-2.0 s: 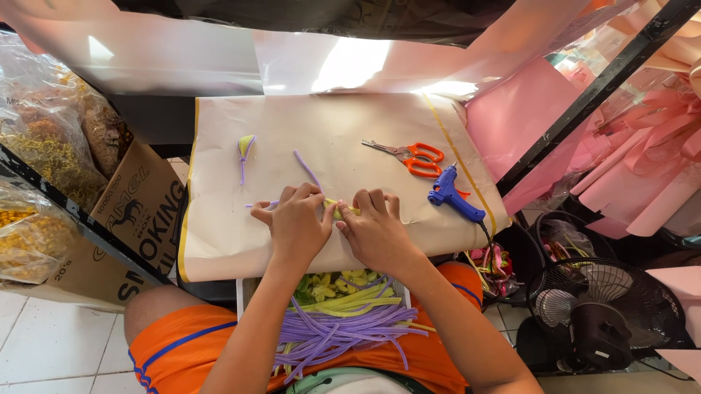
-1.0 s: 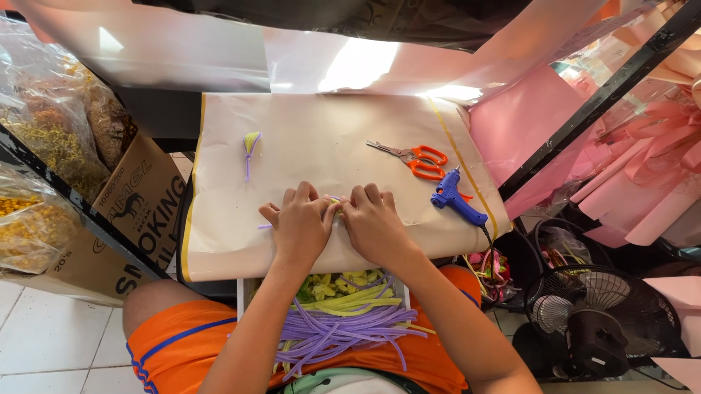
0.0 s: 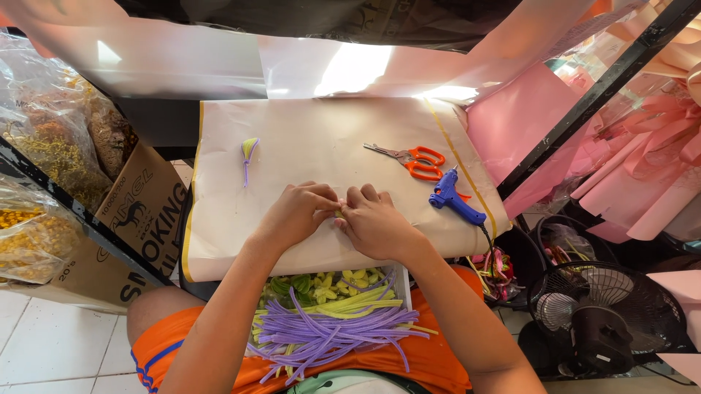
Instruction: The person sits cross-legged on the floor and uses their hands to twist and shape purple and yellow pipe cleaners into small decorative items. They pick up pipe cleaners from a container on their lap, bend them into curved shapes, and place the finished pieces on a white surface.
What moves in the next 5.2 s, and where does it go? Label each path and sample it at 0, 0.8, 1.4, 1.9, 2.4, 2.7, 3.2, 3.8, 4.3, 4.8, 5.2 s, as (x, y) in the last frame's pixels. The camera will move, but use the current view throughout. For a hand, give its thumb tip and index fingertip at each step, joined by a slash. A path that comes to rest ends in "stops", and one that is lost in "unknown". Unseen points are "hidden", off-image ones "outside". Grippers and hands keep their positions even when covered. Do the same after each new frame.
purple and yellow pipe cleaner petal: (338, 209) (339, 213) (344, 212) stops
left hand: (333, 211)/(339, 214) (328, 219)/(327, 221) (339, 222)/(343, 222) (340, 223)/(345, 222) (343, 224)/(347, 222) stops
right hand: (341, 220)/(345, 211) (349, 217)/(347, 205) (354, 223)/(347, 206) (365, 226)/(363, 226) (355, 227)/(354, 211) (359, 226)/(357, 211) (358, 224)/(355, 207) (355, 223)/(353, 206) (354, 217)/(352, 208) (354, 220)/(354, 214) (354, 212)/(352, 213)

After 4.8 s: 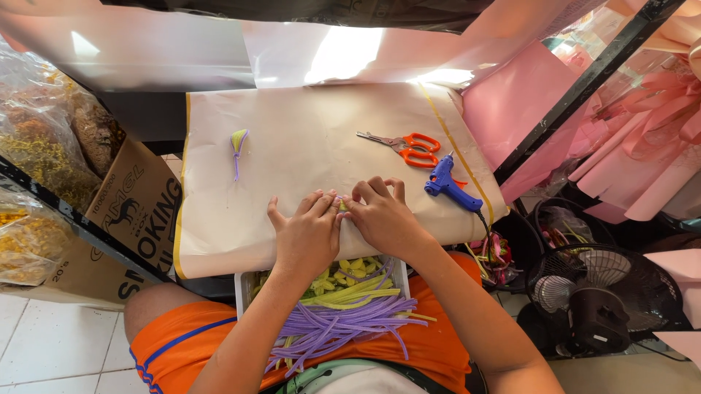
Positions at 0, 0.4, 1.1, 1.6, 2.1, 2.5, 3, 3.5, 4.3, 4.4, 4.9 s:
purple and yellow pipe cleaner petal: (342, 205) (341, 204) (342, 226) (344, 228) (356, 238) (361, 258) (348, 223) (361, 252) (349, 252) (348, 244) (358, 270)
left hand: (340, 214)/(341, 201) (340, 215)/(341, 200) (339, 228)/(346, 247) (339, 224)/(337, 254) (355, 246)/(361, 276) (344, 260)/(359, 261) (332, 223)/(344, 220) (369, 247)/(380, 264) (358, 252)/(351, 266) (344, 244)/(341, 269) (364, 276)/(365, 270)
right hand: (347, 211)/(347, 204) (347, 203)/(345, 204) (348, 225)/(349, 224) (368, 226)/(364, 231) (362, 246)/(369, 246) (361, 248)/(365, 249) (361, 219)/(363, 228) (372, 250)/(376, 241) (361, 248)/(361, 242) (361, 245)/(361, 243) (365, 273)/(360, 262)

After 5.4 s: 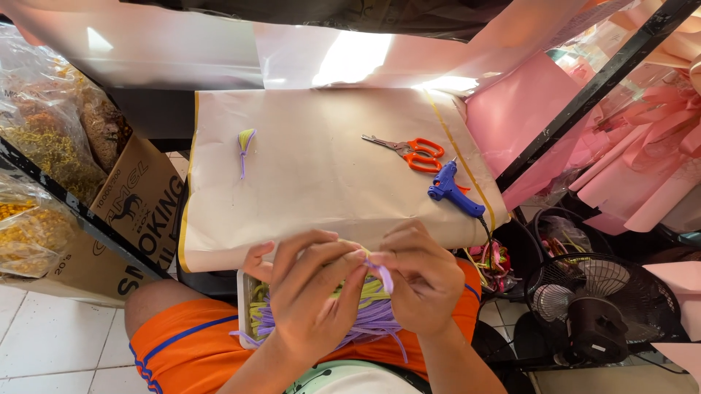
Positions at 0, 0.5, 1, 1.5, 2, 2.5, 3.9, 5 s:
purple and yellow pipe cleaner petal: (361, 255) (351, 247) (358, 243) (355, 235) (350, 237) (349, 229) (275, 160) (275, 160)
left hand: (365, 261)/(363, 258) (346, 262)/(369, 276) (352, 262)/(362, 282) (350, 248)/(356, 275) (347, 251)/(344, 281) (345, 242)/(353, 273) (340, 315)/(339, 297) (318, 300)/(323, 298)
right hand: (371, 262)/(370, 260) (360, 281)/(354, 279) (354, 261)/(338, 257) (359, 232)/(337, 221) (362, 226)/(344, 198) (356, 221)/(343, 204) (348, 297)/(347, 300) (366, 291)/(352, 290)

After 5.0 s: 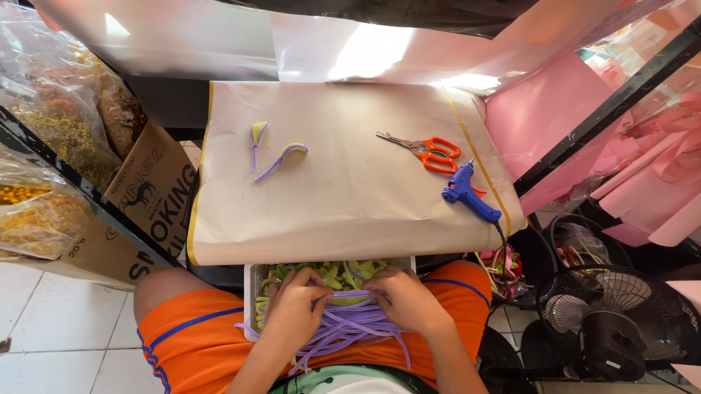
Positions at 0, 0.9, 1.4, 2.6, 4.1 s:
long purple pipe cleaners: (349, 294) (349, 293) (341, 303) (351, 259) hidden
left hand: (327, 297)/(331, 296) (328, 300)/(331, 300) (324, 307)/(332, 303) (319, 281)/(326, 283) (341, 372)/(355, 352)
right hand: (375, 291)/(361, 290) (364, 299)/(354, 288) (356, 303)/(351, 302) (424, 264)/(418, 264) (396, 291)/(412, 270)

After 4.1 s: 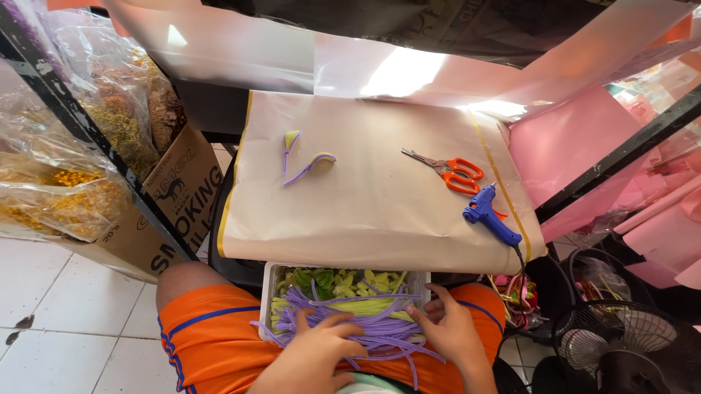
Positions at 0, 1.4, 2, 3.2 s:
left hand: (349, 380)/(364, 362) (346, 312)/(350, 316) (345, 285)/(347, 289) (295, 294)/(292, 284)
right hand: (409, 306)/(425, 287) (422, 291)/(425, 305) (385, 329)/(388, 315) (419, 286)/(421, 277)

